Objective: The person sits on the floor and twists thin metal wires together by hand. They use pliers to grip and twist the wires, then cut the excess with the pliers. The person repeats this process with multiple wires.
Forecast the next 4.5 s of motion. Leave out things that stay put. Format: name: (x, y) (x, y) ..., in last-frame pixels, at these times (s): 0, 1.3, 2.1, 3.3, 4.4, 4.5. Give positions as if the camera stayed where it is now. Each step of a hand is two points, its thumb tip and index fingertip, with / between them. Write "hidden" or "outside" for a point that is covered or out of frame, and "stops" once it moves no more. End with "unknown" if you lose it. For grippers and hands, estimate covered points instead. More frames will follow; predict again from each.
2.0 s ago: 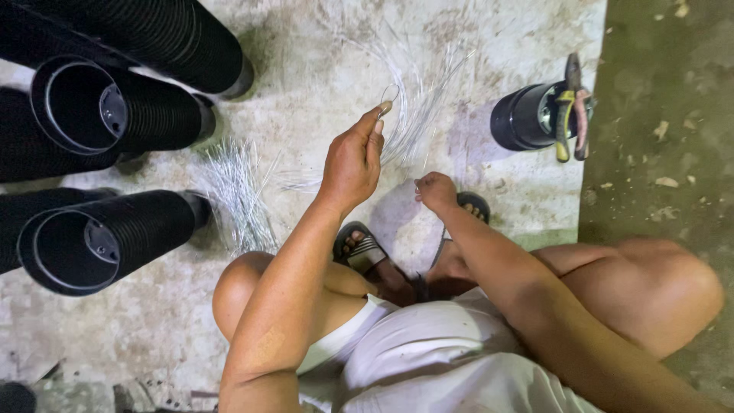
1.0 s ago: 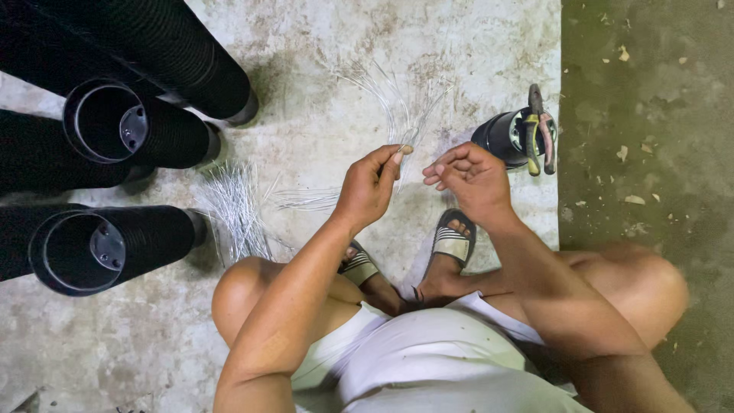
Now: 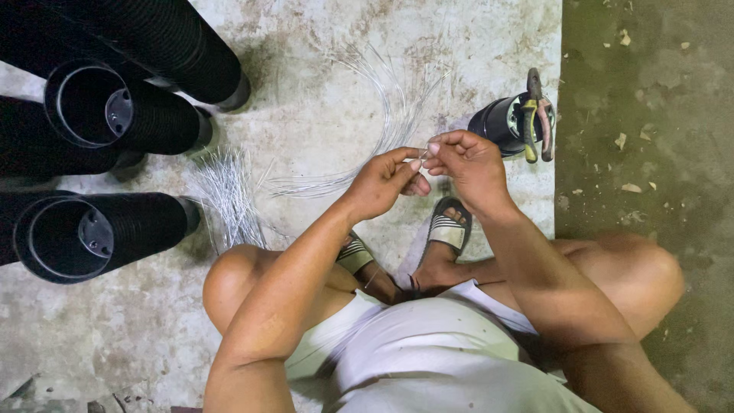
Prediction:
bunch of thin silver wires: (420, 159) (444, 151) (459, 145) (377, 146) (361, 167) (357, 152)
left hand: (417, 163)/(430, 160) (425, 170)/(438, 174) (427, 180)/(443, 185) (378, 135)/(393, 134) (359, 134)/(374, 132) (354, 133)/(370, 132)
right hand: (435, 146)/(433, 144) (513, 92)/(523, 76) (519, 89)/(526, 76) (380, 214)/(373, 210) (390, 290)/(392, 290) (415, 284)/(418, 283)

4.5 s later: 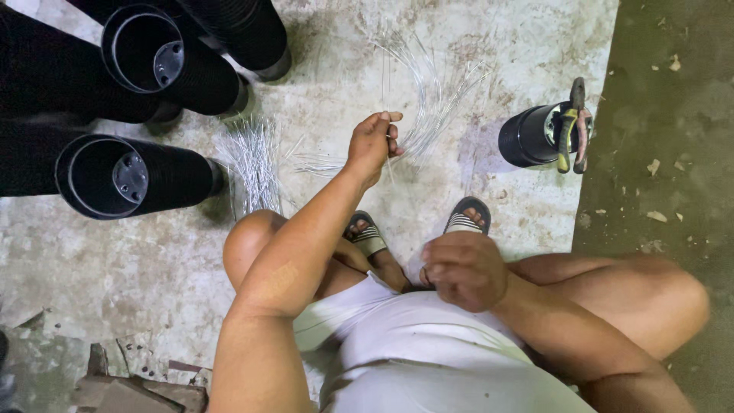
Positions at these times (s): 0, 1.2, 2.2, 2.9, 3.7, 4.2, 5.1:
bunch of thin silver wires: (387, 135) (525, 117) (485, 145) (482, 145) (483, 141) (476, 140) (456, 155)
left hand: (386, 115)/(401, 117) (429, 158)/(429, 165) (440, 175)/(456, 181) (440, 182)/(461, 176) (436, 177)/(452, 177) (421, 173)/(435, 182) (463, 161)/(464, 154)
right hand: (435, 262)/(440, 259) (558, 101)/(553, 96) (550, 100)/(551, 98) (552, 97)/(560, 90) (547, 100)/(553, 92) (535, 113)/(524, 110) (473, 149)/(472, 155)

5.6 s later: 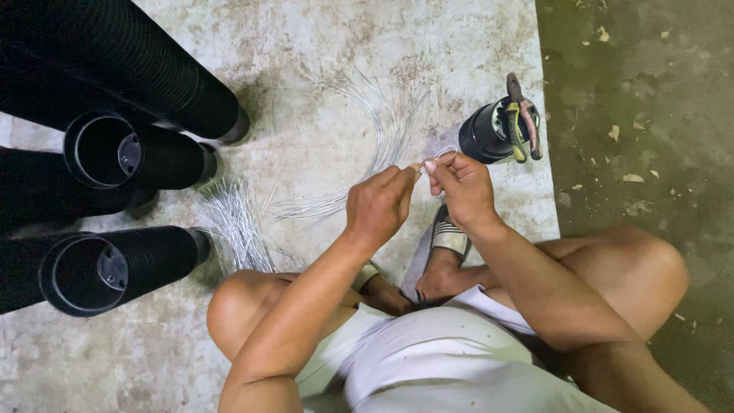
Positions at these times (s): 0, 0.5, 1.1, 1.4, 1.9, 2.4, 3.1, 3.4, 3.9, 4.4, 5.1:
bunch of thin silver wires: (411, 173) (409, 177) (407, 175) (410, 179) (399, 177) (402, 187) (404, 192) (404, 189) (410, 198) (406, 194) (403, 190)
left hand: (413, 180)/(414, 171) (409, 185)/(413, 170) (408, 179)/(409, 170) (412, 186)/(413, 177) (403, 178)/(404, 173) (404, 190)/(401, 188) (404, 193)/(407, 188) (404, 191)/(406, 182) (409, 205)/(411, 199) (405, 199)/(407, 192) (393, 195)/(405, 181)
right hand: (430, 165)/(430, 170) (427, 171)/(430, 178) (456, 166)/(459, 140) (440, 169)/(443, 163) (421, 179)/(421, 171) (420, 196)/(420, 194) (424, 199)/(419, 200) (423, 201)/(417, 198) (430, 195)/(431, 191) (423, 196)/(418, 200) (423, 196)/(417, 200)

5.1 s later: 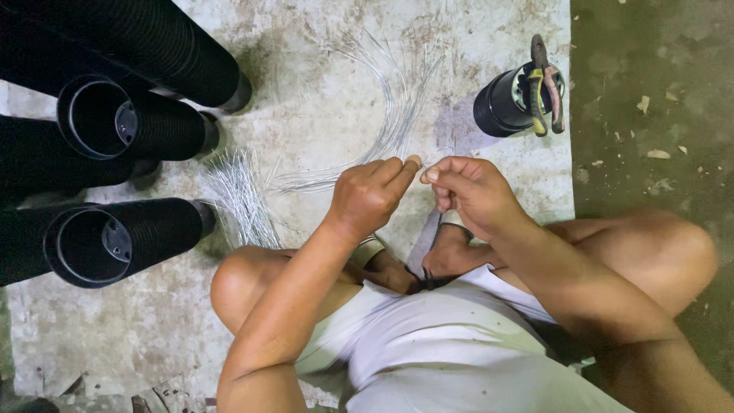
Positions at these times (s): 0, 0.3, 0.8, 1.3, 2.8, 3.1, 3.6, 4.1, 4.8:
bunch of thin silver wires: (413, 170) (410, 169) (418, 180) (415, 176) (418, 181) (421, 181) (424, 185) (425, 180) (429, 186)
left hand: (402, 176)/(415, 161) (412, 174)/(411, 167) (418, 186)/(415, 181) (413, 182)/(413, 177) (417, 180)/(418, 177) (420, 182)/(421, 179) (414, 195)/(423, 182) (410, 191)/(424, 174) (413, 198)/(424, 184)
right hand: (435, 175)/(428, 180) (438, 183)/(444, 163) (435, 176)/(434, 173) (440, 163)/(428, 162) (428, 184)/(436, 174) (431, 179)/(437, 174) (439, 180)/(436, 184) (442, 180)/(437, 184) (444, 182)/(443, 191)

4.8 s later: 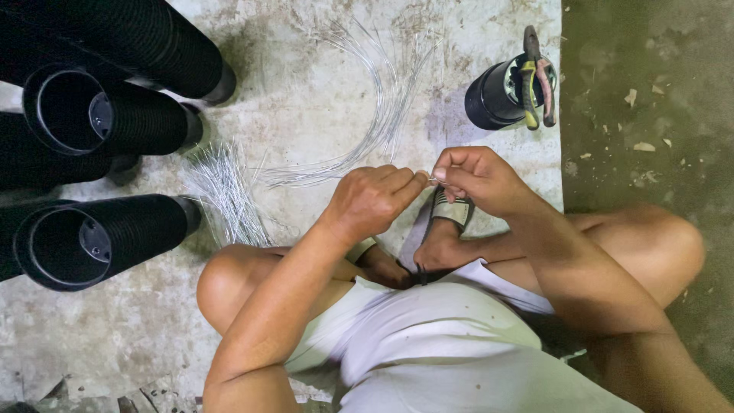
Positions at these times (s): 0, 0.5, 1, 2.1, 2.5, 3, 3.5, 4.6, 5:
bunch of thin silver wires: (424, 179) (425, 186) (420, 180) (389, 128) (397, 87) (396, 98) (380, 89) (375, 80) (374, 80)
pliers with yellow and pink handles: (536, 70) (536, 70) (536, 70) (536, 70) (540, 60) (537, 75) (462, 92) (397, 149) (394, 150)
left hand: (409, 192)/(420, 178) (417, 191)/(423, 186) (409, 188)/(418, 175) (410, 156)/(408, 146) (404, 144)/(403, 134) (393, 140)/(396, 133) (371, 129)/(373, 128) (357, 126)/(358, 126) (355, 127)/(356, 127)
right hand: (439, 175)/(438, 184) (439, 182)/(439, 187) (434, 178)/(433, 184) (422, 166)/(411, 149) (517, 103)/(554, 64) (535, 105)/(568, 90) (458, 129)/(450, 120) (414, 179)/(414, 173) (410, 177)/(410, 172)

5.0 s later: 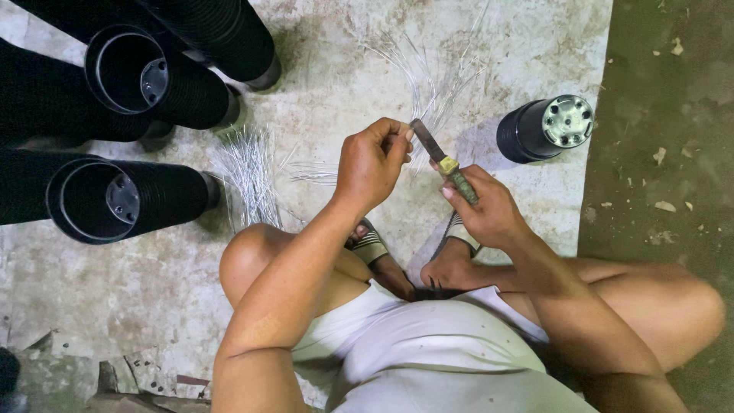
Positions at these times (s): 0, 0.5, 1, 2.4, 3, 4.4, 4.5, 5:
bunch of thin silver wires: (436, 94) (438, 93) (440, 94) (445, 97) (444, 94) (449, 93) (450, 91) (458, 92)

